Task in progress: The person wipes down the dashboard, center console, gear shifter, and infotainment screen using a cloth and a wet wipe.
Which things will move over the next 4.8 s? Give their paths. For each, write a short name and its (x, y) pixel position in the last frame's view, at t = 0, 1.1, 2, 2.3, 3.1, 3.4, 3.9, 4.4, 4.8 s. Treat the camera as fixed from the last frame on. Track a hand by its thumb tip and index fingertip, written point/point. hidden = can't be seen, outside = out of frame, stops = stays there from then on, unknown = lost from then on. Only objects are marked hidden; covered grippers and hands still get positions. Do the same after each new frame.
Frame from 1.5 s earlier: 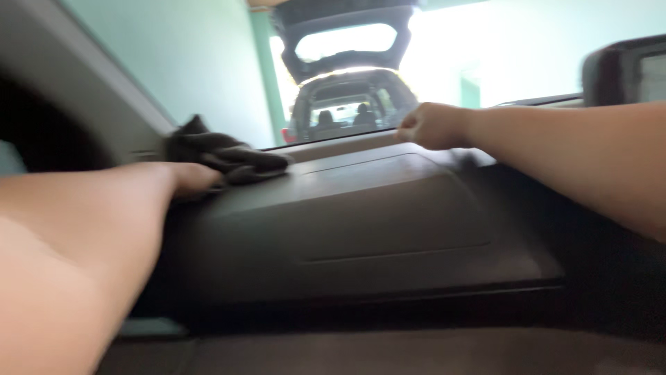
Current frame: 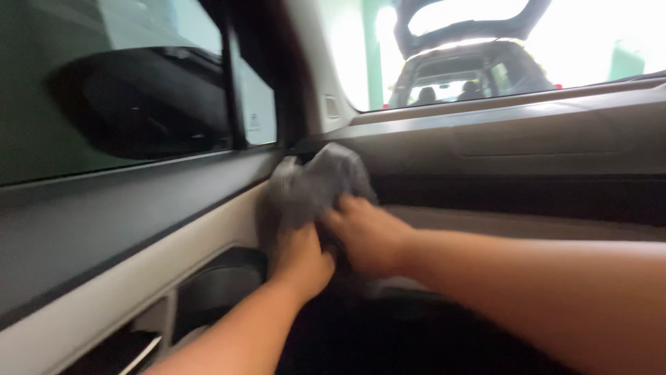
gray microfiber cloth: (317, 193) (638, 243) (366, 222) (350, 251) (404, 247) (460, 272) (596, 371) (424, 320) (405, 332)
left hand: (336, 245)/(317, 211) outside (348, 233)/(330, 176) (321, 226)/(302, 167) (398, 300)/(392, 249) (462, 347)/(469, 285) outside outside/(401, 354) (408, 343)/(405, 325)
right hand: (351, 243)/(336, 216) outside (387, 234)/(372, 209) (327, 201)/(309, 183) (421, 285)/(396, 259) (512, 313)/(474, 299) (644, 351)/(610, 334) (472, 333)/(442, 306) (451, 348)/(427, 318)

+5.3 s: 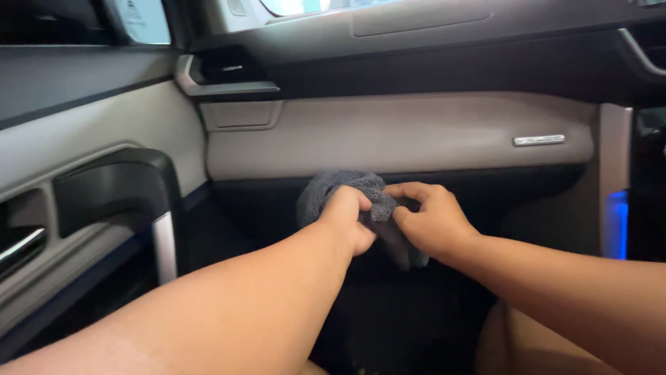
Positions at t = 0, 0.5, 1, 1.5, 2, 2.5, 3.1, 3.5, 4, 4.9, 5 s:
gray microfiber cloth: (364, 203) (443, 195) (422, 199) (286, 182) (414, 191) (537, 208) (449, 207) (454, 214) (446, 204) (534, 226) (545, 230)
left hand: (368, 201)/(375, 196) (469, 210)/(478, 207) (408, 197)/(412, 198) (275, 167)/(287, 168) (401, 184)/(409, 180) (532, 209)/(531, 218) (455, 213)/(446, 216) (409, 197)/(392, 205) (417, 232)/(448, 163) (467, 260)/(498, 217) (489, 262)/(519, 217)
right hand: (397, 210)/(386, 192) (497, 210)/(486, 195) (472, 197)/(430, 186) (312, 183)/(297, 185) (454, 196)/(448, 196) (571, 220)/(534, 208) (442, 200)/(417, 196) (429, 194)/(409, 197) (456, 183)/(427, 174) (557, 244)/(536, 234) (575, 255)/(557, 248)

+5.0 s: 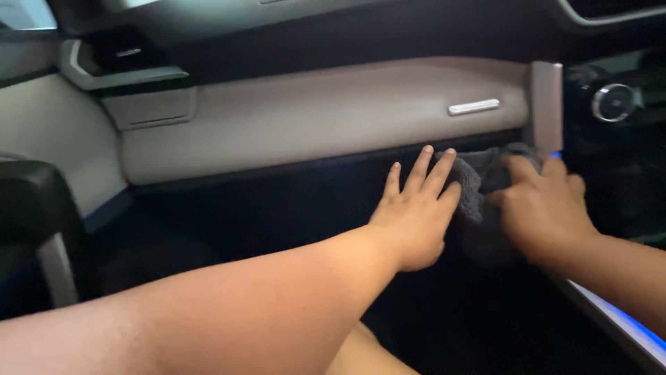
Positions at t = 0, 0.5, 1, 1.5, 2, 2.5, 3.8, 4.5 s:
gray microfiber cloth: (487, 193) (581, 287) (600, 212) (590, 211) (524, 59) (527, 99) (560, 232) outside
left hand: (429, 236)/(458, 185) (513, 287)/(568, 218) (550, 298)/(609, 230) (533, 265)/(595, 201) (513, 164)/(543, 83) (517, 222)/(544, 159) (597, 195)/(658, 148) outside
right hand: (514, 217)/(498, 210) (622, 285)/(603, 258) (623, 265)/(627, 250) (584, 230)/(608, 238) (552, 57)/outside (544, 150)/(583, 63) (590, 191)/(614, 121) outside

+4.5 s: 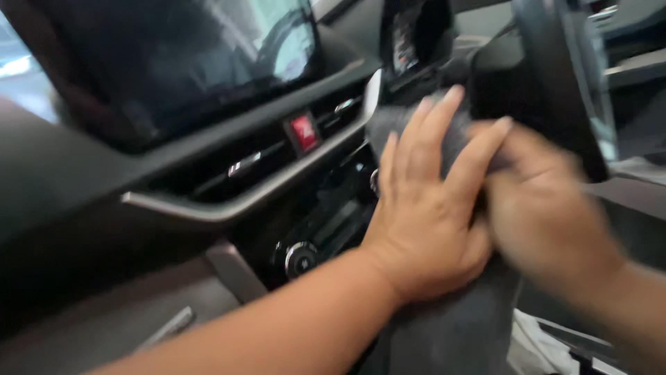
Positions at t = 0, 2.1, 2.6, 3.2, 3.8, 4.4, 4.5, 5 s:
gray microfiber cloth: (458, 240) outside outside outside stops
left hand: (474, 219)/(497, 129) outside outside outside unknown

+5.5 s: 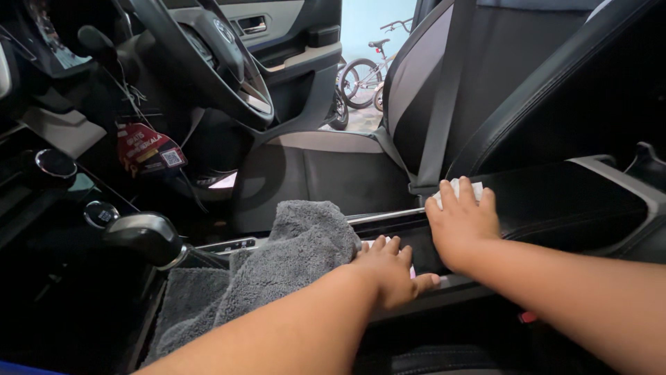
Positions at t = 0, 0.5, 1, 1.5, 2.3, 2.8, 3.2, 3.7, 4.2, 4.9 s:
white wet wipe: (460, 191) (449, 150) (538, 101) (527, 139) (589, 134) (631, 130) (596, 135) (655, 57) (585, 127) (616, 94)
black padded armrest lid: (546, 208) (554, 170) (567, 150) (544, 160) (624, 103) outside outside (664, 68) (665, 60) (660, 61)
white and pink wet wipes pack: (380, 255) (384, 254) (381, 255) (383, 256) (383, 254) (412, 277) hidden hidden hidden hidden
left hand: (439, 282)/(404, 249) (435, 279)/(404, 247) (436, 280)/(405, 248) (437, 281)/(405, 249) (438, 278)/(407, 245) (473, 264)/(460, 219) (586, 118)/(595, 139) (602, 117)/(595, 113) (580, 148)/(573, 134) (607, 132)/(605, 108)
right hand: (443, 227)/(435, 199) (467, 187)/(450, 153) (531, 110)/(526, 106) (531, 138)/(525, 128) unknown

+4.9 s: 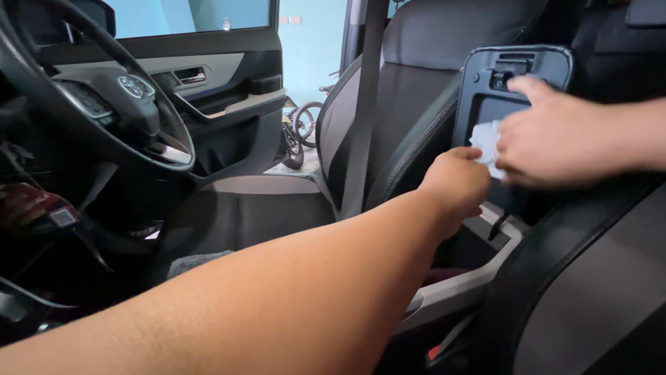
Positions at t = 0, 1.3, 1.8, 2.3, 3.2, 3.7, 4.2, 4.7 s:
white wet wipe: (487, 146) (481, 123) (473, 99) (480, 107) (462, 68) (453, 49) (473, 82) (518, 105)
black padded armrest lid: (512, 120) (514, 111) (513, 108) (515, 115) (530, 114) (513, 116) (521, 115) (518, 109)
left hand: (484, 180)/(486, 157) (507, 124)/(516, 138) (506, 106)/(508, 107) (491, 130)/(501, 118) (518, 40)/(528, 32) (471, 65)/(468, 70) (494, 90)/(482, 85) (531, 134)/(525, 107)
right hand: (517, 167)/(515, 167) (543, 138)/(591, 74) (526, 149)/(581, 81) (533, 151)/(589, 80) (541, 150)/(598, 81) stops

